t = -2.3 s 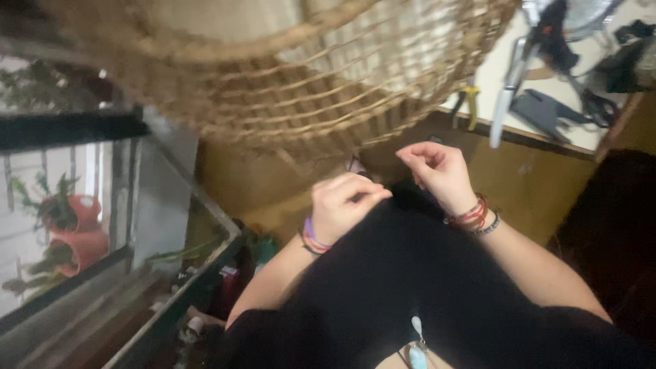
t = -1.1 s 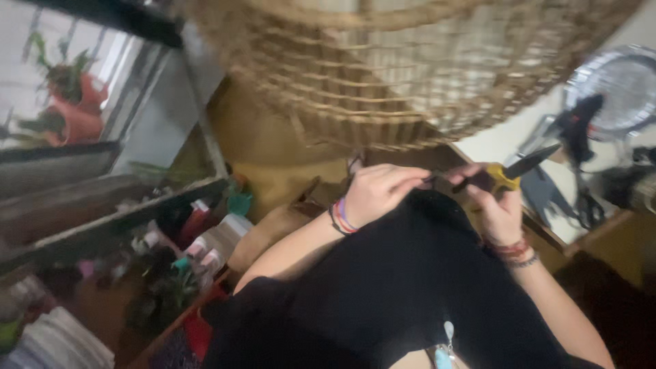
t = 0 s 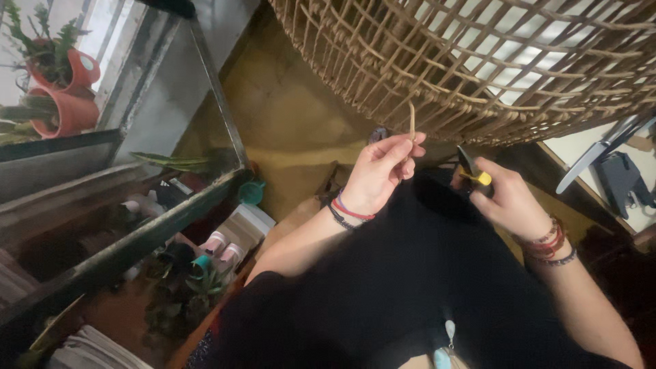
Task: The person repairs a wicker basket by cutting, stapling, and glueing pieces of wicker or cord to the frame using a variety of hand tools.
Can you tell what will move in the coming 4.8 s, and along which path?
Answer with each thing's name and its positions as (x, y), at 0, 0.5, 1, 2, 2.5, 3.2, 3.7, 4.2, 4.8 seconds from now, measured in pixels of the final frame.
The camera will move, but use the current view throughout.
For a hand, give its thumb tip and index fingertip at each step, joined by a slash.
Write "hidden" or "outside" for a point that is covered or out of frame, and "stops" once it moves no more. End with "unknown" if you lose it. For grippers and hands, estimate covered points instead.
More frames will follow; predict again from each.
yellow-and-black needle-nose pliers: (478, 176) (464, 171) (442, 158) (426, 155) (429, 156) (426, 156) (425, 156) (421, 152) (418, 148)
loose wicker strand: (412, 121) (406, 120) (405, 119) (404, 123) (401, 129) (400, 126) (399, 124) (402, 118) (402, 115)
left hand: (408, 145)/(421, 139) (398, 139)/(407, 142) (396, 136)/(399, 137) (385, 129)/(392, 140) (373, 124)/(368, 130) (379, 128)/(364, 130) (383, 125)/(391, 124) (402, 134)/(397, 147) (398, 134)/(404, 146)
right hand: (479, 192)/(459, 186) (468, 188)/(451, 177) (452, 180)/(439, 150) (433, 172)/(430, 156) (434, 175)/(430, 163) (429, 178)/(422, 166) (421, 178)/(414, 168) (415, 173)/(405, 152) (410, 168)/(401, 144)

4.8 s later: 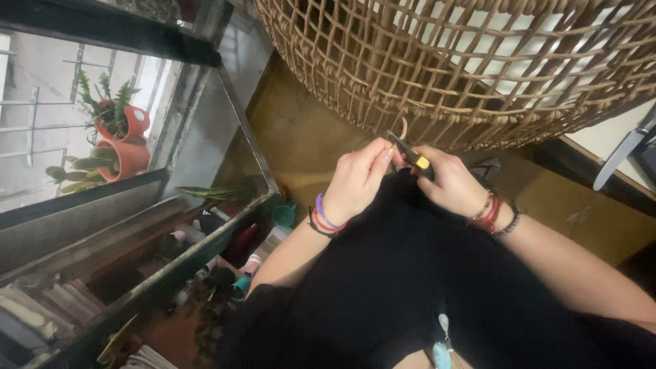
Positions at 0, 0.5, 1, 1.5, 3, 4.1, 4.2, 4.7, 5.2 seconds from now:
yellow-and-black needle-nose pliers: (418, 161) (415, 162) (412, 166) (422, 163) (614, 133) (598, 131) stops
dark gray staple gun: (646, 161) (646, 161) (646, 161) (646, 161) (646, 161) (620, 183) (566, 191) (456, 176) (424, 174)
loose wicker strand: (404, 130) (402, 132) (402, 134) (405, 131) (394, 144) (394, 144) (394, 144) (400, 139) (401, 140)
left hand: (392, 150)/(401, 161) (387, 152)/(398, 163) (389, 154)/(394, 163) (389, 151)/(392, 161) (616, 139)/(599, 125) (519, 186)/(496, 194) (443, 184)/(436, 192) (386, 160)/(397, 165) (382, 159)/(385, 166)
right hand: (418, 180)/(406, 158) (415, 178)/(408, 167) (414, 185)/(408, 168) (426, 186)/(411, 157) outside (593, 225)/(575, 193) (553, 222)/(542, 190) (450, 199)/(451, 173) (415, 192)/(415, 164)

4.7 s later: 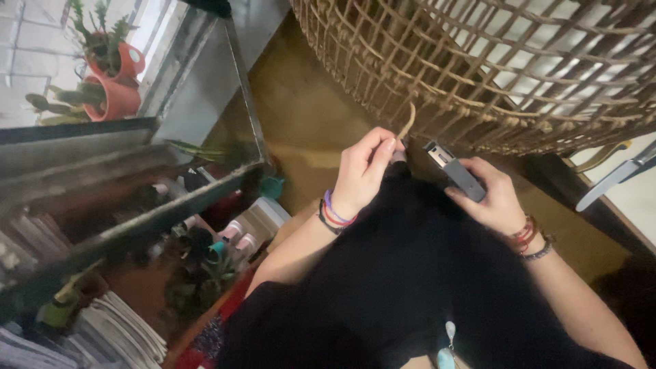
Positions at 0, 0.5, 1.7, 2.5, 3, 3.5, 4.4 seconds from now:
dark gray staple gun: (456, 172) (425, 164) (444, 169) (459, 179) (455, 180) (438, 167) (448, 161)
left hand: (391, 140)/(402, 148) (389, 138)/(390, 146) (393, 134)/(401, 136) (403, 128)/(411, 137) (399, 132)/(415, 131) (403, 130)/(413, 135) (398, 126)/(409, 127)
right hand: (446, 194)/(453, 168) (413, 181)/(419, 152) (426, 188)/(437, 164) (440, 198)/(453, 178) (440, 209)/(449, 159) (427, 194)/(416, 124) (427, 191)/(414, 140)

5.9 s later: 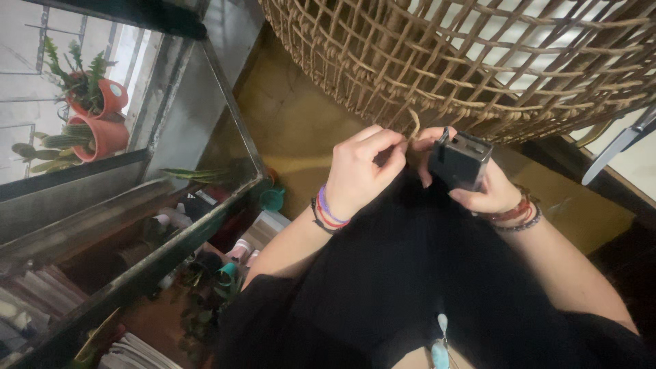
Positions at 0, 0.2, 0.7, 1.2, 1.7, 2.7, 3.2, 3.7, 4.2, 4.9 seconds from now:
dark gray staple gun: (459, 161) (459, 170) (476, 183) (593, 200) (612, 179) (636, 174) stops
slim dark metal tweezers: hidden hidden hidden outside outside (645, 204) (492, 185) (444, 167) (428, 163) (414, 154)
loose wicker strand: (415, 125) (414, 124) (403, 131) (403, 131) (403, 131) (403, 131) (401, 128) (392, 130) stops
left hand: (403, 146)/(405, 150) (400, 143)/(405, 143) (430, 150)/(430, 147) (633, 177)/(626, 174) (623, 146)/(616, 142) (533, 205)/(533, 200) (405, 148)/(418, 152) (374, 143)/(393, 132) (389, 151)/(391, 140) (387, 149)/(389, 140)
right hand: (450, 201)/(420, 140) (447, 209)/(415, 147) (478, 214)/(465, 162) (635, 222)/(655, 179) (648, 200)/outside (629, 214)/(599, 210) (492, 197)/(474, 193) (451, 180)/(451, 165) (434, 171)/(430, 153) (432, 170)/(426, 155)

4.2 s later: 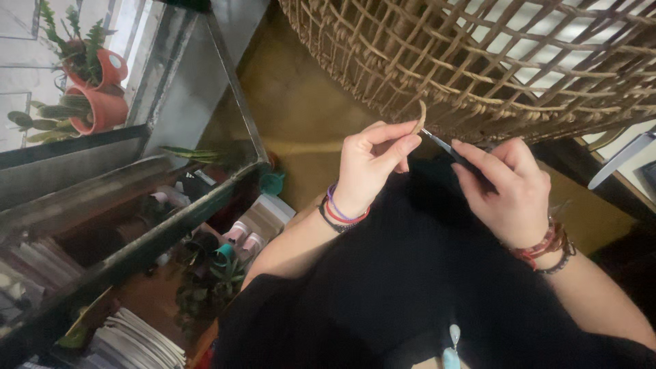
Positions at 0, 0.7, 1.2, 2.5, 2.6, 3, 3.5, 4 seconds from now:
slim dark metal tweezers: (456, 155) (441, 144) (449, 150) (433, 141) stops
right hand: (459, 164)/(458, 144) (458, 163)/(453, 146) (452, 164)/(450, 145) (459, 164)/(443, 145) (462, 164)/(443, 143) (458, 164)/(442, 143) (452, 165)/(445, 155) (449, 162)/(442, 147)

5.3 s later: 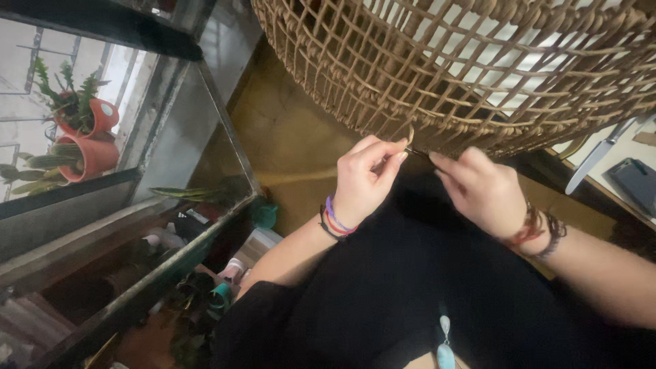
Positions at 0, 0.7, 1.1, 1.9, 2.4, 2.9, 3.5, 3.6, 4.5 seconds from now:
slim dark metal tweezers: (426, 156) (435, 165) (426, 158) (439, 164) (448, 163) (437, 172) stops
left hand: (403, 152)/(406, 147) (406, 153)/(409, 147) (405, 153)/(407, 148) (407, 151)/(407, 145) (407, 155)/(406, 156) (401, 166)/(404, 155) (406, 164)/(408, 152) stops
right hand: (441, 173)/(435, 160) (436, 178)/(435, 162) (437, 175)/(432, 160) (439, 173)/(437, 159) (463, 180)/(460, 163) (447, 184)/(445, 169) (449, 180)/(444, 166) (450, 182)/(446, 165) (439, 181)/(440, 168)

